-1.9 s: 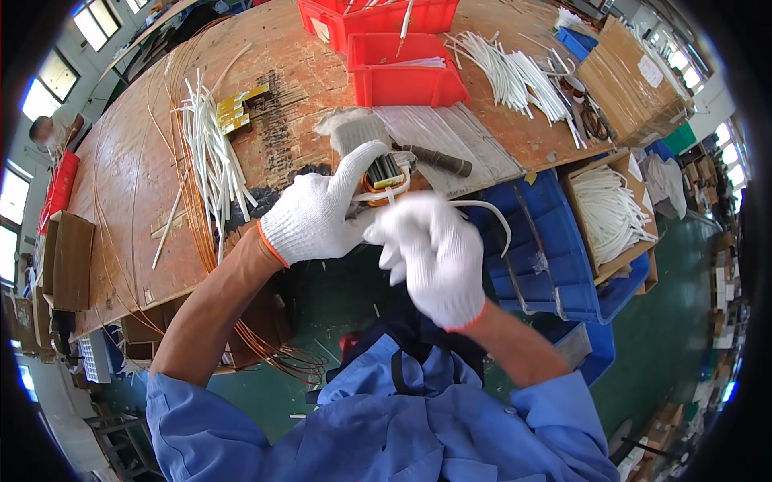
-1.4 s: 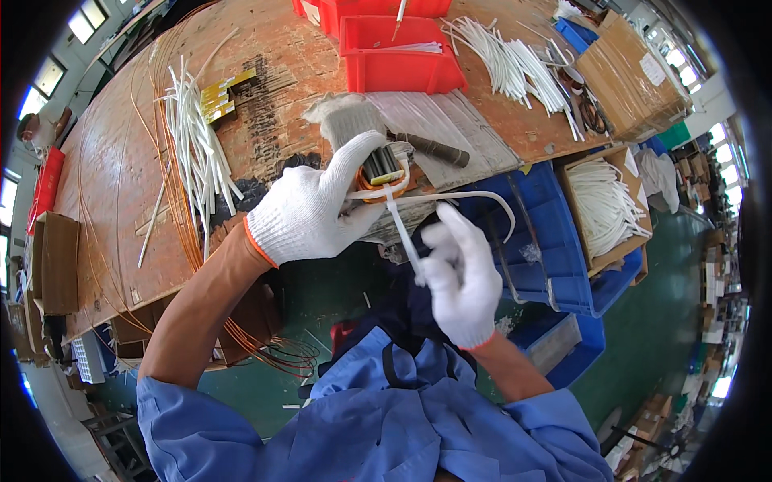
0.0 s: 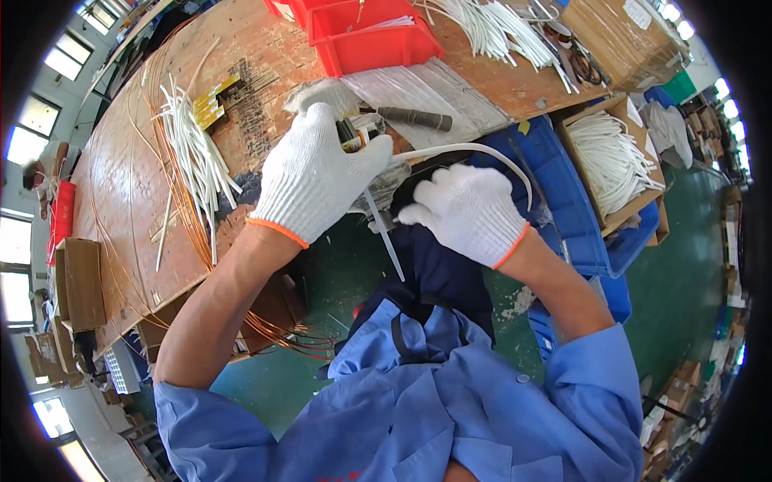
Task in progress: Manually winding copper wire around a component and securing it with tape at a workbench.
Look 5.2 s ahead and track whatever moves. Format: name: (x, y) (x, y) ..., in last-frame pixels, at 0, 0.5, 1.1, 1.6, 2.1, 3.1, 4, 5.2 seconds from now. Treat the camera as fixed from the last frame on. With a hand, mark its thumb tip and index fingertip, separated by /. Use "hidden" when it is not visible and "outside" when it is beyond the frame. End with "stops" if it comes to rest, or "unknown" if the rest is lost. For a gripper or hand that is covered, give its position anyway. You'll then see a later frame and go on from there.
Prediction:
copper-wound coil with white sleeved leads: (352, 135) (311, 326) (336, 366) (334, 324) (351, 49) hidden hidden hidden
grey rod core with yellow plate: (207, 110) (207, 110) (207, 110) (207, 110) (207, 110) (205, 104) (339, 131) (345, 139)
metal vise handle: (421, 196) (421, 196) (421, 196) (421, 196) hidden hidden (347, 247) (404, 218)
left hand: (372, 144)/(335, 111) (362, 334)/(265, 272) (354, 404)/(290, 362) (349, 357)/(289, 318) (350, 282)/(301, 223) (212, 132)/(210, 103) (359, 148)/(332, 119) (349, 157)/(320, 127)
right hand: (409, 212)/(424, 205) (348, 402)/(345, 258) (347, 407)/(329, 294) (340, 372)/(335, 333) (402, 61)/(407, 67) (359, 34)/(341, 13) (358, 246)/(350, 225) (415, 223)/(424, 192)

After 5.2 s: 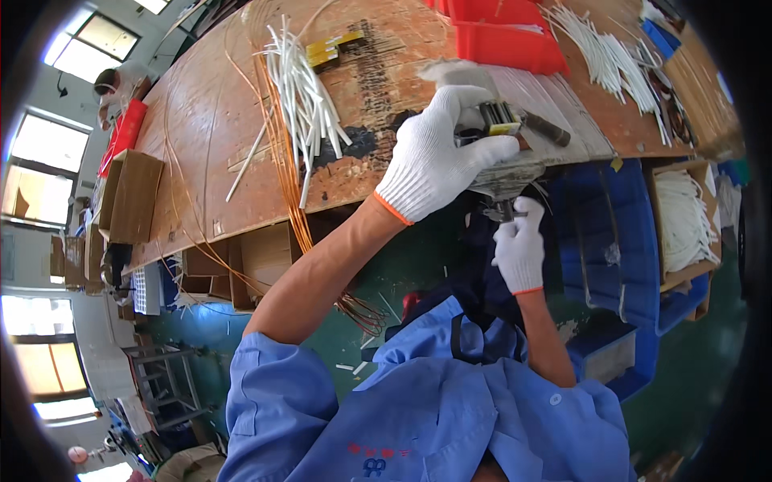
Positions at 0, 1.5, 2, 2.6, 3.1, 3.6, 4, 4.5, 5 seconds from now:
length of copper wire: hidden (420, 205) (401, 260) (432, 246) (431, 291) (476, 275) (490, 274) (513, 306) (523, 304)
white insulating sleeve: hidden hidden hidden hidden (295, 189) (304, 187) (351, 241) (433, 252) (500, 262)
left hand: (491, 138)/(466, 101) (177, 68)/(183, 66) (342, 112)/(359, 119) (239, 176)/(252, 183) (387, 245)/(408, 248) (308, 206)/(290, 207) (406, 378)/(395, 379) (479, 312)/(478, 282) (493, 268)/(480, 300)
right hand: (511, 224)/(525, 197) (601, 357)/(591, 370) (578, 336)/(587, 310) (590, 374)/(591, 357) (459, 315)/(455, 296) (505, 299)/(495, 289) (521, 292)/(506, 274) (541, 320)/(530, 298) (530, 320)/(535, 297)

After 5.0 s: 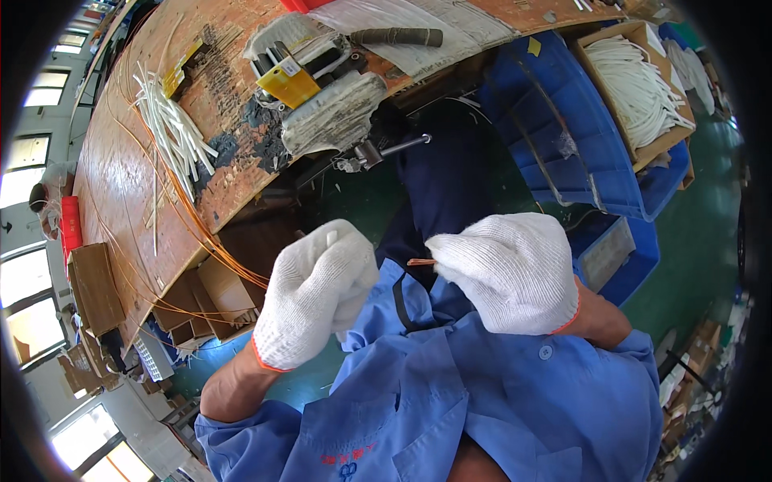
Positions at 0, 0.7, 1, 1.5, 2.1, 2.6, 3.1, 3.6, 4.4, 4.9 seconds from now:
length of copper wire: (422, 261) (433, 272) (435, 279) (428, 280) (452, 258) (466, 244) (514, 268) hidden hidden hidden
white insulating sleeve: (332, 239) (402, 276) (407, 280) (281, 290) (271, 288) (247, 265) (296, 252) (346, 219) (365, 186) (321, 204)
left hand: (357, 237)/(358, 279) (392, 291)/(411, 264) (405, 293)/(423, 254) (399, 293)/(414, 254) (413, 292)/(419, 274) (405, 263)/(411, 253) (465, 279)/(461, 269) (497, 286)/(495, 275) (524, 294)/(529, 282) (513, 294)/(516, 279)
right hand: (445, 275)/(430, 251) (449, 279)/(445, 259) (450, 287)/(443, 267) (450, 287)/(443, 271) (446, 304)/(433, 237) (515, 275)/(508, 249) (542, 273)/(533, 261) (536, 269)/(528, 265) (549, 272)/(549, 276) (537, 260)/(534, 253)

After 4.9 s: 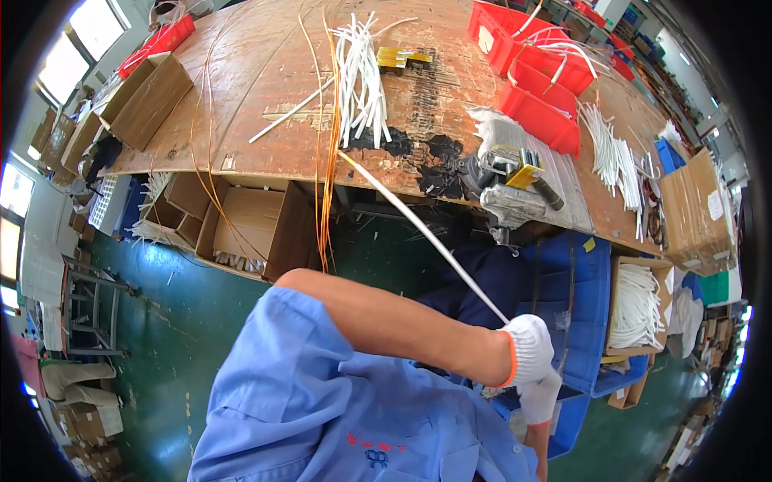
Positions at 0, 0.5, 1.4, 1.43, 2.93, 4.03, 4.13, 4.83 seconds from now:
grey rod core with yellow plate: (526, 169) (526, 169) (492, 195) (492, 195) (507, 186) (517, 183) (517, 186) (520, 198)
length of copper wire: hidden (528, 147) (557, 211) (557, 211) (565, 200) (525, 221) (513, 211) (526, 176)
white insulating sleeve: (432, 237) (497, 158) (476, 259) (479, 257) (480, 264) (481, 274) (481, 273) hidden
translucent white cable tie: hidden hidden hidden hidden (595, 239) (496, 257) stops
left hand: (509, 373)/(514, 366) (483, 172)/(479, 169) (485, 214)/(485, 187) (485, 213)/(484, 188) (494, 217)/(492, 175) (507, 204)/(501, 173) (508, 206)/(502, 177) (511, 210)/(496, 171)
right hand: (520, 368)/(522, 363) (553, 159)/(549, 148) (564, 171)/(559, 167) (574, 153)/(569, 153) (641, 182)/(636, 171) (533, 257)/(542, 254) (515, 245)/(523, 237) (534, 178)/(534, 182)

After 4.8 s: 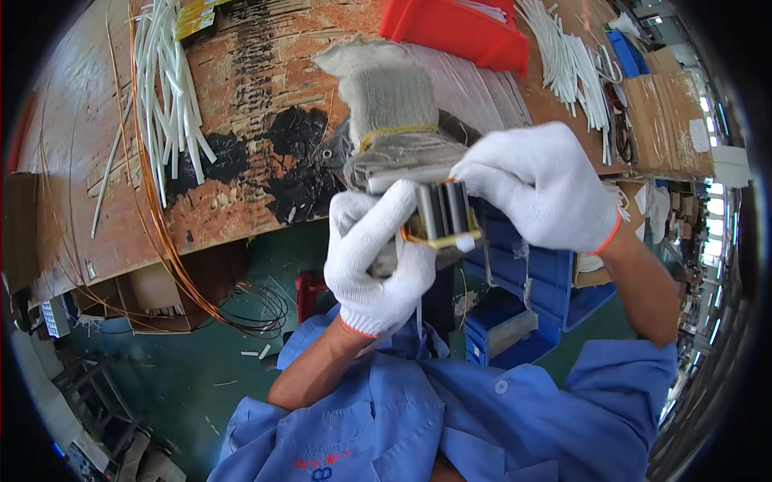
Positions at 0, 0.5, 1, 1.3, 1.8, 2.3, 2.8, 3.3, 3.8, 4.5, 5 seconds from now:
grey rod core with yellow plate: (445, 212) (434, 157) (434, 187) (420, 173) (427, 178) (434, 184) (453, 187) (449, 184) (439, 185) stops
length of copper wire: (451, 182) (439, 204) (426, 226) (424, 217) (421, 223) (419, 229) (474, 255) (420, 210) (406, 193) (397, 197) (428, 237)
white insulating sleeve: hidden hidden (394, 328) (391, 347) (394, 301) (397, 244) (375, 363) (378, 353) (374, 353) (378, 353) (364, 379)
left hand: (430, 235)/(392, 181) (430, 220)/(382, 166) (404, 232)/(397, 170) (397, 213)/(391, 168) (438, 225)/(400, 185) (442, 222)/(384, 163) (472, 232)/(434, 172) (462, 226)/(425, 175) (457, 222)/(411, 180) (453, 221)/(412, 178) (476, 236)/(421, 171)
right hand: (468, 190)/(469, 189) (373, 274)/(380, 253) (461, 217)/(463, 201) (461, 208)/(470, 199) (373, 208)/(374, 185) (431, 329)/(431, 298) (488, 324)/(494, 309) (493, 240)/(496, 234) (418, 166)/(433, 157) (378, 150)/(395, 132) (426, 352)/(435, 338)

